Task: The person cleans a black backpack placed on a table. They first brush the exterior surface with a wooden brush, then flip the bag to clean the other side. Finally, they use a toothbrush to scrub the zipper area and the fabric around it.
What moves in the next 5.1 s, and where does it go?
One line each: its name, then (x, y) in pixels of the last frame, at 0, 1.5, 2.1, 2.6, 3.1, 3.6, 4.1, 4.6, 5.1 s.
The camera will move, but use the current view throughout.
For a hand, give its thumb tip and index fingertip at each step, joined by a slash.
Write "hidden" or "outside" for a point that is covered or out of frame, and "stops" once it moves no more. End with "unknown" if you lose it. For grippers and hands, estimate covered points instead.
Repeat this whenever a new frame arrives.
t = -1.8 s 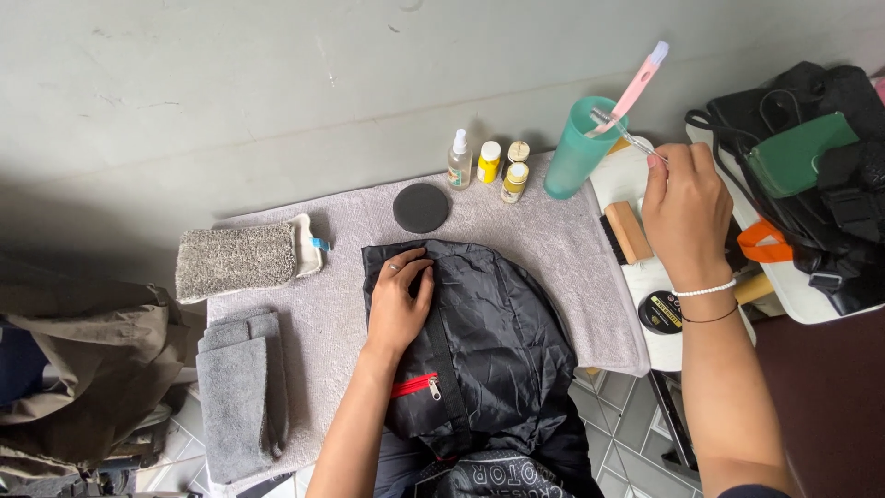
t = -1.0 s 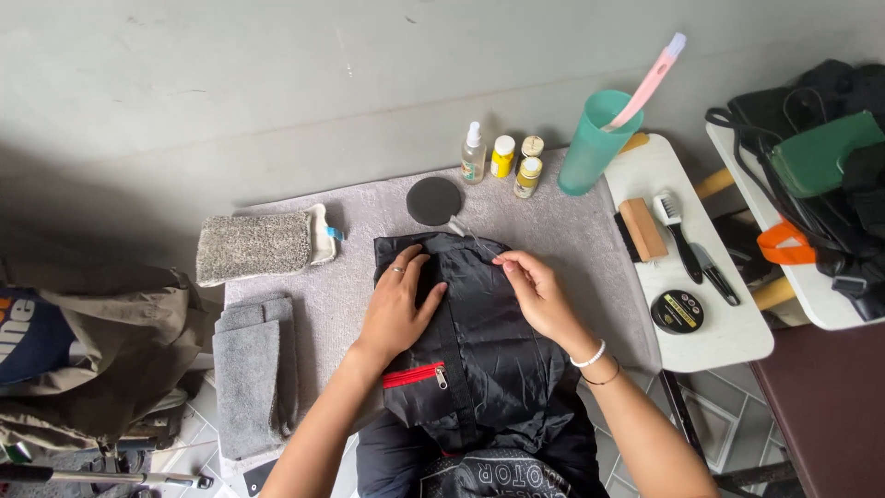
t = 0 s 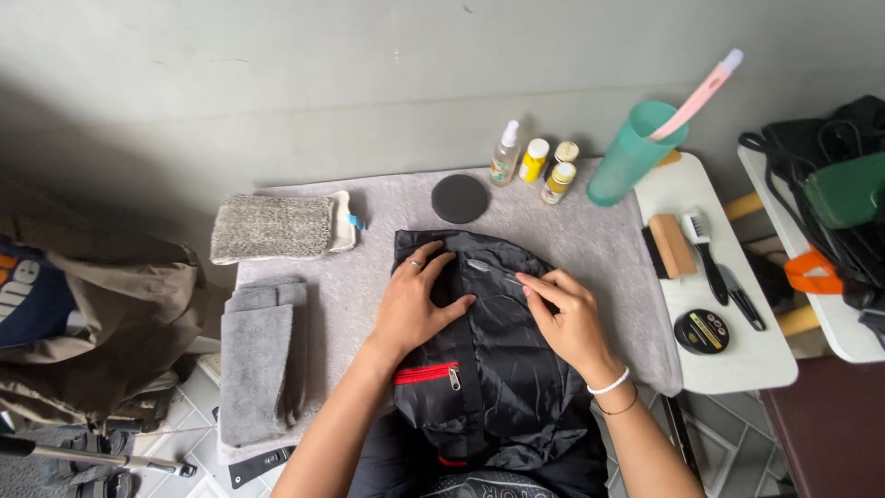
clear toothbrush: (505, 274) (501, 287) (501, 284) (515, 268) (495, 270) (490, 270) (487, 264) (500, 264) (505, 265)
right hand: (527, 290)/(515, 277) (523, 296)/(509, 287) (525, 294)/(512, 285) (536, 283)/(525, 270) (519, 284)/(504, 272) (513, 282)/(499, 271) (512, 276)/(496, 265) (522, 276)/(507, 266) (528, 281)/(513, 269)

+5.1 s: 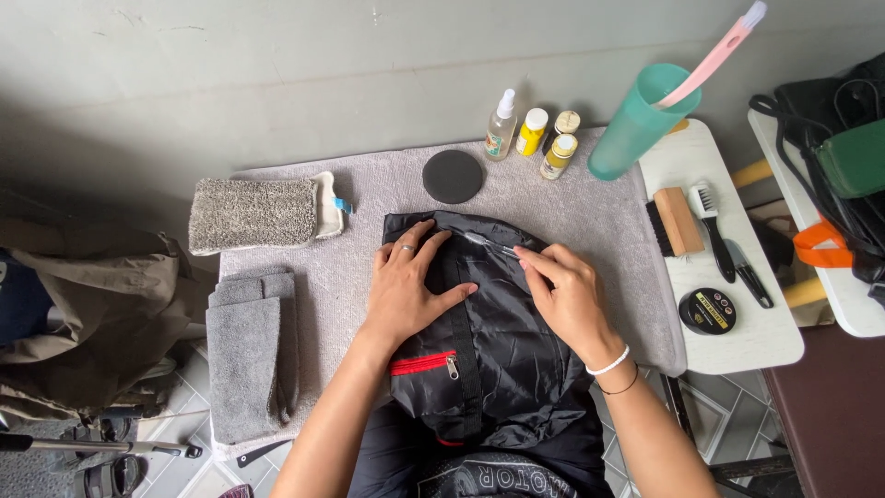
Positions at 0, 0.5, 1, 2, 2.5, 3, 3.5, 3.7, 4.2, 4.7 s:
clear toothbrush: (502, 248) (501, 257) (500, 259) (501, 269) (481, 255) (475, 241) (470, 240) (470, 236) (469, 243) (471, 235)
left hand: (473, 289)/(447, 235) (473, 289)/(447, 234) (473, 290)/(446, 233) (458, 277)/(438, 232) (453, 282)/(435, 237) (456, 288)/(433, 233) stops
right hand: (527, 264)/(511, 251) (526, 271)/(509, 259) (523, 273)/(508, 262) (525, 279)/(509, 268) (505, 266)/(492, 253) (493, 242)/(485, 239) (491, 241)/(485, 240) (491, 235)/(483, 236) (491, 243)/(482, 242) (491, 236)/(485, 236)

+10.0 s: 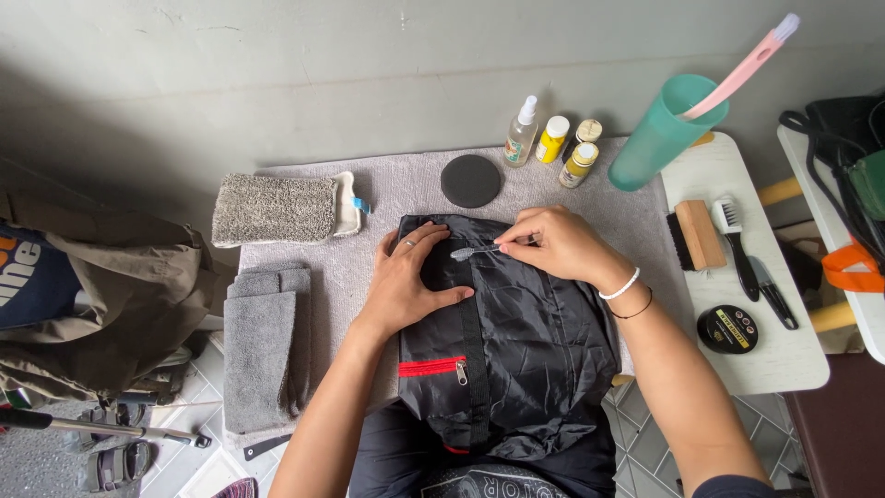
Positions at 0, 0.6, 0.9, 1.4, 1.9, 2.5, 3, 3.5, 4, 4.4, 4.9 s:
clear toothbrush: (487, 249) (490, 238) (487, 246) (488, 242) (698, 159) (699, 115) (718, 123) (475, 235) (440, 253) (440, 261) (435, 256)
left hand: (469, 296)/(448, 235) (470, 295)/(448, 236) (470, 296)/(448, 236) (471, 297)/(449, 237) (474, 295)/(450, 235) (473, 290)/(449, 235) (410, 240)/(393, 238) (409, 240)/(395, 231) (405, 234)/(395, 228) stops
right hand: (506, 248)/(499, 249) (511, 242)/(504, 239) (506, 249)/(498, 246) (511, 244)/(501, 242) (680, 156)/(674, 144) (714, 112)/(711, 122) (753, 126)/(734, 134) (499, 234)/(487, 233) (464, 252)/(450, 249) (462, 258)/(449, 258) (456, 254)/(446, 254)

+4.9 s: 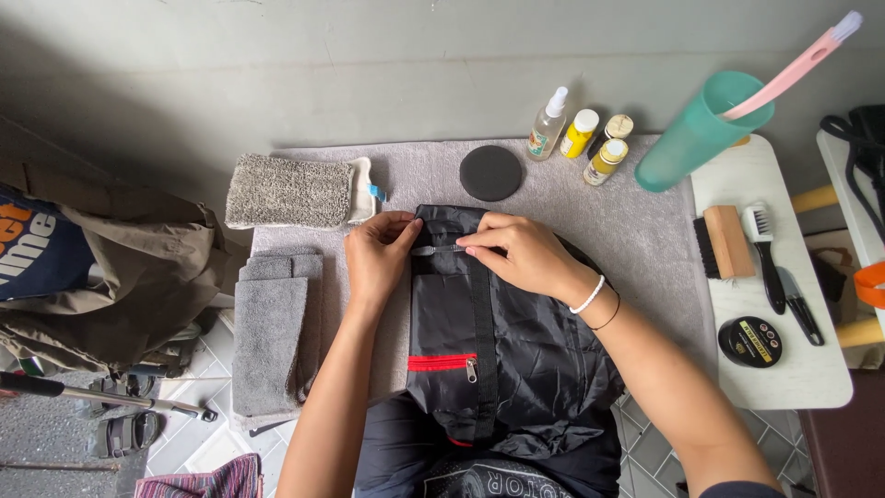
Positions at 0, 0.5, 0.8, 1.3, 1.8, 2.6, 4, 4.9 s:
clear toothbrush: (451, 249) (452, 263) (460, 249) (468, 257) (475, 259) (487, 258) (495, 241) (473, 241)
left hand: (417, 223)/(414, 219) (417, 222)/(414, 218) (417, 222)/(414, 219) (417, 222)/(413, 219) (418, 224)/(413, 219) (418, 224)/(413, 222) (418, 226)/(422, 232) (417, 212)/(435, 224)
right hand: (473, 249)/(462, 248) (471, 260)/(461, 260) (480, 248)/(469, 249) (488, 254)/(474, 255) (495, 259)/(484, 259) (506, 257)/(494, 258) (516, 239)/(504, 235) (498, 241)/(485, 239)

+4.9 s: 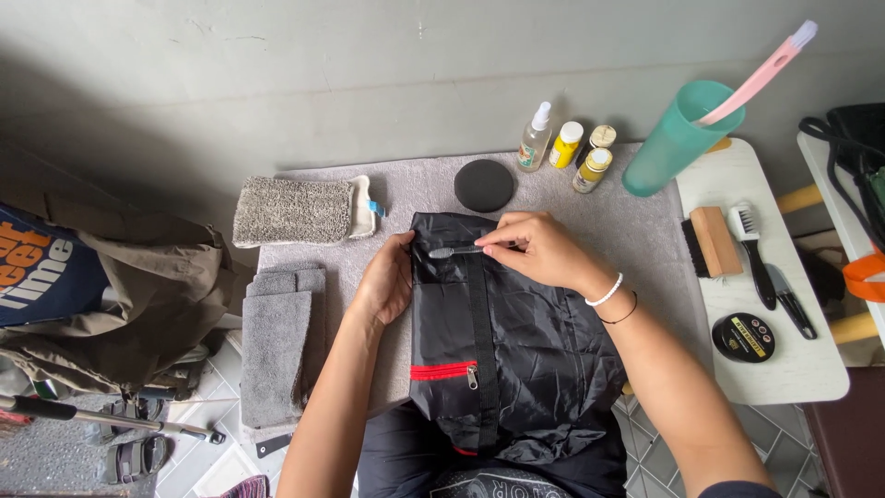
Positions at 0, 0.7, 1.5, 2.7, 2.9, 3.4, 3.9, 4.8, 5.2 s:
clear toothbrush: (467, 250) (457, 246) (454, 248) (444, 266) (444, 273) (444, 262) (475, 236) (583, 246) (583, 246)
round black sponge pad: (484, 185) (484, 185) (484, 185) (484, 185) (484, 185) (484, 185) (484, 185) (474, 183) (438, 221)
right hand: (491, 249)/(478, 248) (478, 247)/(465, 245) (475, 249)/(460, 245) (467, 262)/(454, 259) (466, 268)/(453, 267) (468, 259)/(454, 259) (499, 234)/(484, 232) (470, 194)/(508, 155) (463, 233)/(430, 211)

